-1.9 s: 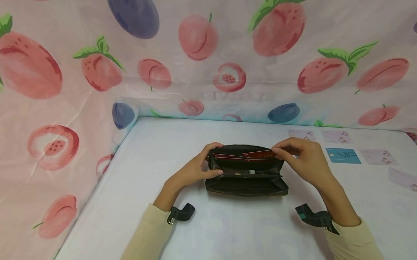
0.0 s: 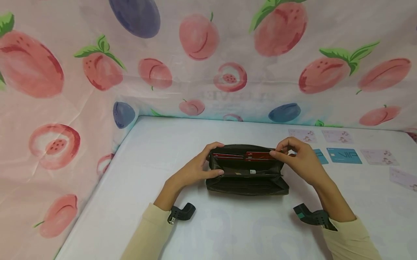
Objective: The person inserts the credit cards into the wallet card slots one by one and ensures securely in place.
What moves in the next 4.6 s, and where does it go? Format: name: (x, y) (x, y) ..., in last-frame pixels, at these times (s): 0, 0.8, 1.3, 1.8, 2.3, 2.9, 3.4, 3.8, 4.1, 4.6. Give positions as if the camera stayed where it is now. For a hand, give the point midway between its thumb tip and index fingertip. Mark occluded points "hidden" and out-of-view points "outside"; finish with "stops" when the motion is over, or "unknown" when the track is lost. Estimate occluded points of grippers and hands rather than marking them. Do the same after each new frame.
right hand: (274, 152) (270, 152) (268, 151) (262, 151) (275, 147) (311, 153) (315, 156) stops

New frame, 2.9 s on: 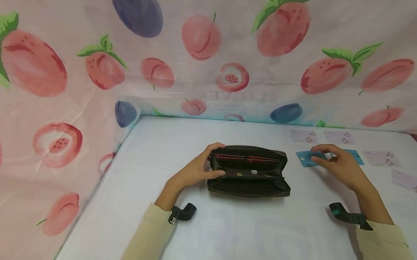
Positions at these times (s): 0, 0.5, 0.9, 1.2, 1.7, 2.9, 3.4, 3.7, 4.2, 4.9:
blue VIP card: (313, 158) (313, 158) (313, 158) (314, 159) (319, 157) (322, 152) (313, 150) (299, 150) (282, 151) (262, 152)
right hand: (312, 154) (317, 157) (317, 157) (317, 157) (320, 158) (334, 150) (328, 149) (313, 148) (297, 151) (272, 152)

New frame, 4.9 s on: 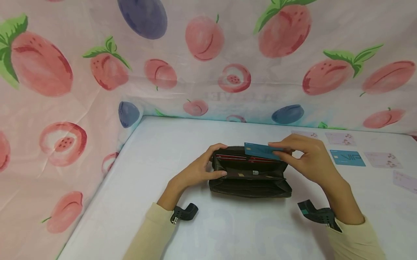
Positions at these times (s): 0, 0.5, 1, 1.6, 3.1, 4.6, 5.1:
blue VIP card: (265, 152) (252, 151) (245, 151) (239, 151) (232, 152) stops
right hand: (274, 152) (263, 152) (256, 151) (251, 151) (245, 152) (244, 156) (244, 156)

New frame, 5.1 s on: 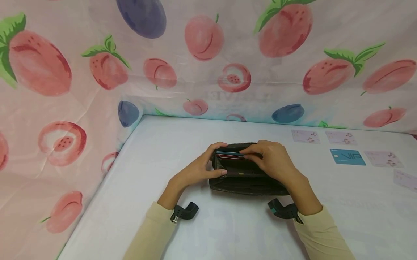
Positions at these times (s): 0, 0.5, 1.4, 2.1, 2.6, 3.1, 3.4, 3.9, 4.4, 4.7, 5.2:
right hand: (244, 155) (244, 154) (257, 153) (306, 141) (340, 146) (352, 156) (347, 158) (346, 158) (350, 159) stops

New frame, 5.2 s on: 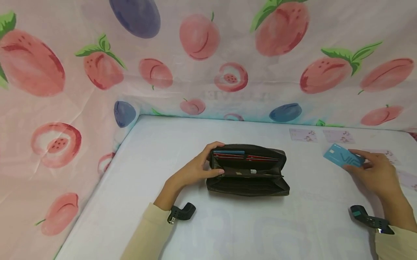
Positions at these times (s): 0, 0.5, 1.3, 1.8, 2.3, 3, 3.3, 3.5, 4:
blue VIP card: (344, 157) (342, 155) (323, 147) (312, 148) (294, 146) (264, 147) (258, 146) (255, 147) (255, 148)
right hand: (350, 158) (355, 152) (340, 146) (330, 147) (312, 146) (281, 146) (276, 147) (274, 148) (271, 148)

